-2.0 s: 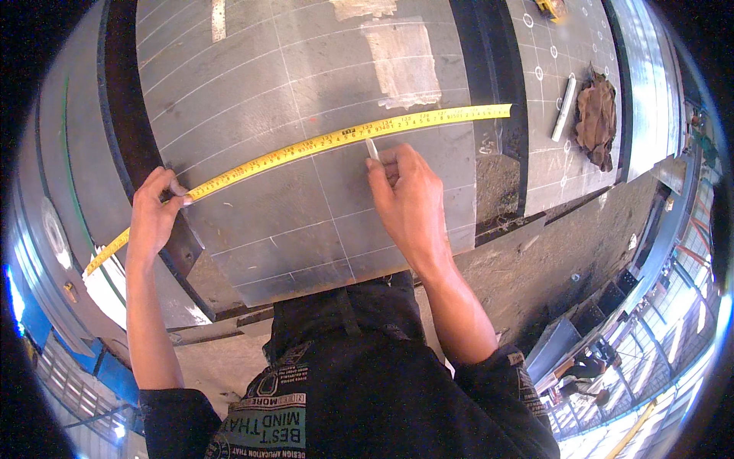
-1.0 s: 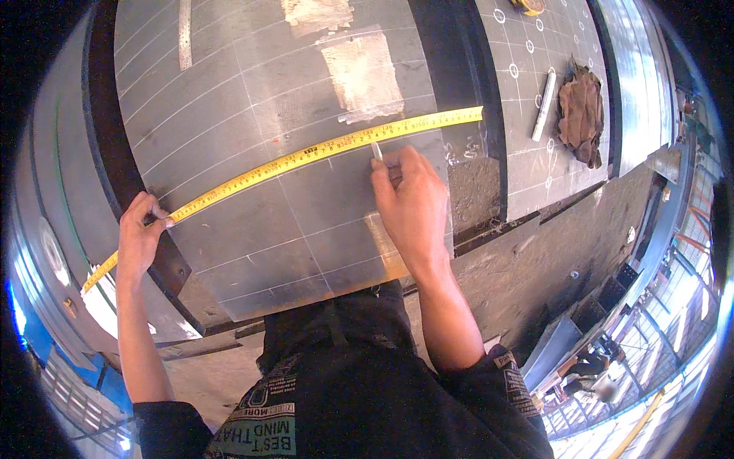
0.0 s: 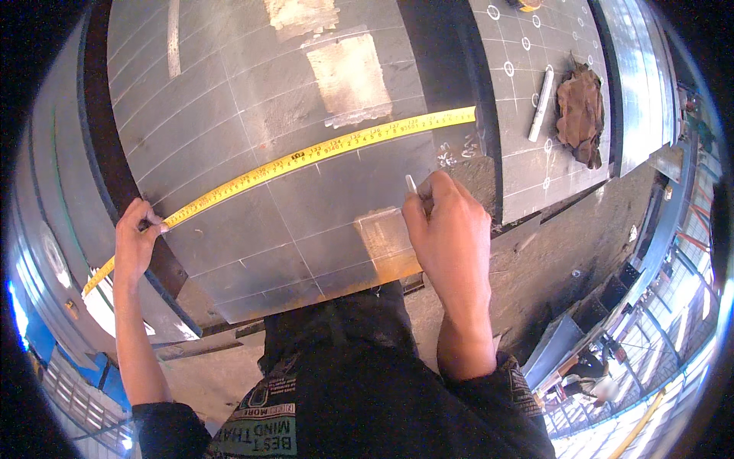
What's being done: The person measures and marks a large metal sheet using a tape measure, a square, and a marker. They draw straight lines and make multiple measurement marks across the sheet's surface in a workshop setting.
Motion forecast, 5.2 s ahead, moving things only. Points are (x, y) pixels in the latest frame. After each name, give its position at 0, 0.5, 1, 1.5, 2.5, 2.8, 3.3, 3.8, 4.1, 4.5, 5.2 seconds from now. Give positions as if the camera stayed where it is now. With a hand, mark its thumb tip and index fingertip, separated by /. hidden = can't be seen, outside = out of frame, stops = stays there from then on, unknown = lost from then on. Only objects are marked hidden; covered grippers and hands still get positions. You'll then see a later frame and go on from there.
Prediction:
yellow measuring tape strip: (257, 174) (248, 180) (249, 182) (247, 183) (252, 178) (251, 179) (250, 180) (246, 182) (245, 182) (242, 183) (236, 186)
white chalk marker stick: (412, 186) (403, 145) (401, 147) (418, 202) (241, 201) (242, 201) (255, 246) (215, 216) (215, 214) (215, 213) (193, 227)
left hand: (159, 228)/(148, 224) (156, 230)/(146, 225) (156, 231)/(145, 228) (156, 231)/(145, 228) (167, 222)/(159, 216) stops
right hand: (416, 195)/(429, 195) (408, 158)/(418, 161) (406, 160)/(415, 163) (422, 211)/(435, 212) (244, 214)/(258, 212) (245, 213)/(257, 211) (254, 251)/(268, 246) (218, 229)/(230, 223) (216, 224)/(227, 220) (217, 225)/(228, 217) (197, 240)/(207, 231)

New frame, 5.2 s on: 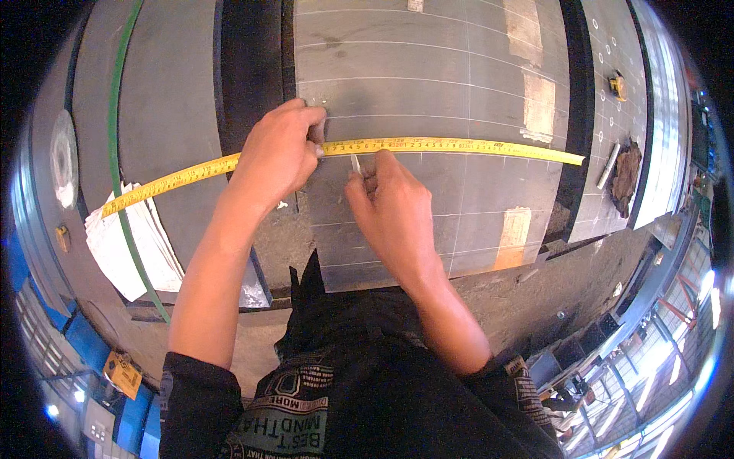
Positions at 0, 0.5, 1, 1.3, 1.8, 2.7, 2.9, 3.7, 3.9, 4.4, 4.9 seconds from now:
yellow measuring tape strip: (431, 145) (429, 145) (424, 144) (418, 144) (422, 120) (191, 167) (151, 116) (260, 26) outside outside outside
white chalk marker stick: (356, 166) (342, 163) (353, 204) (399, 231) (449, 241) (501, 251) (467, 139) outside outside (591, 18) outside
left hand: (308, 145)/(309, 137) (307, 141)/(310, 138) (308, 141)/(310, 138) (312, 142)/(312, 136) (279, 159)/(270, 153) (215, 318)/(207, 322) (202, 319)/(194, 323) (160, 263)/(151, 266) (140, 201)/(130, 204) outside outside
right hand: (359, 182)/(376, 176) (345, 175)/(361, 172) (355, 208)/(372, 203) (397, 264)/(409, 255) (456, 282)/(460, 274) (492, 267)/(495, 252) (469, 162)/(479, 139) outside outside (582, 14)/(586, 9) outside

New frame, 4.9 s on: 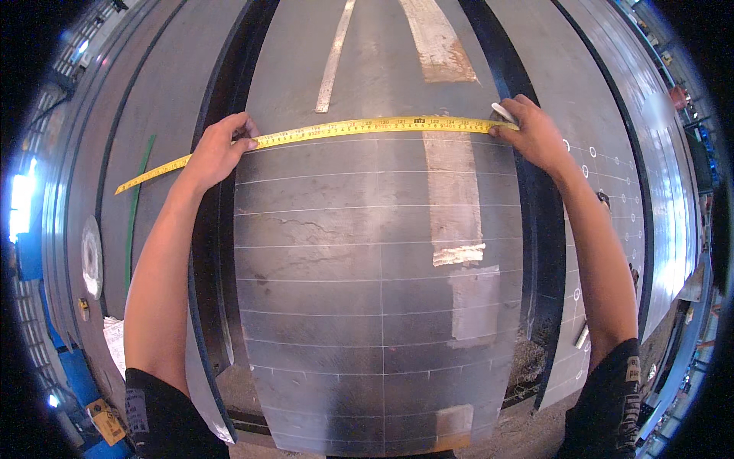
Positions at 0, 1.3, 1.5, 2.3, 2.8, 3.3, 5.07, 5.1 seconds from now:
yellow measuring tape strip: (338, 127) (340, 134) (340, 133) (338, 135) (341, 134) (347, 140) stops
white chalk marker stick: (503, 114) (502, 120) (501, 119) (500, 120) (505, 116) (432, 154) (455, 152) (454, 150)
left hand: (253, 143)/(251, 135) (266, 148)/(259, 140) (266, 148)/(258, 140) (265, 149)/(259, 139) (268, 148)/(261, 138) (262, 151)/(255, 140) stops
right hand: (497, 128)/(500, 108) (491, 135)/(496, 130) (490, 135)/(495, 129) (489, 135)/(493, 129) (506, 132)/(506, 115) (439, 170)/(447, 167) (459, 169)/(467, 171) (458, 167)/(466, 170)

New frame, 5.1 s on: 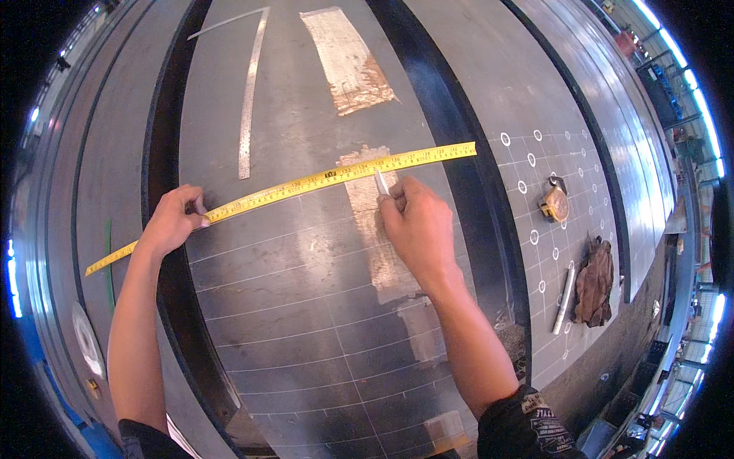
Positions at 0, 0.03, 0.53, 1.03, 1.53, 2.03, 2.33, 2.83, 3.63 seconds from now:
white chalk marker stick: (382, 184) (381, 182) (387, 181) (387, 182) (387, 181) (427, 203) (423, 175) (419, 173) (442, 223)
right hand: (389, 201)/(398, 200) (387, 199)/(397, 199) (392, 197)/(401, 197) (396, 197)/(404, 198) (395, 197)/(403, 199) (434, 217)/(442, 220) (433, 192)/(440, 194) (426, 186)/(434, 188) (454, 240)/(465, 237)

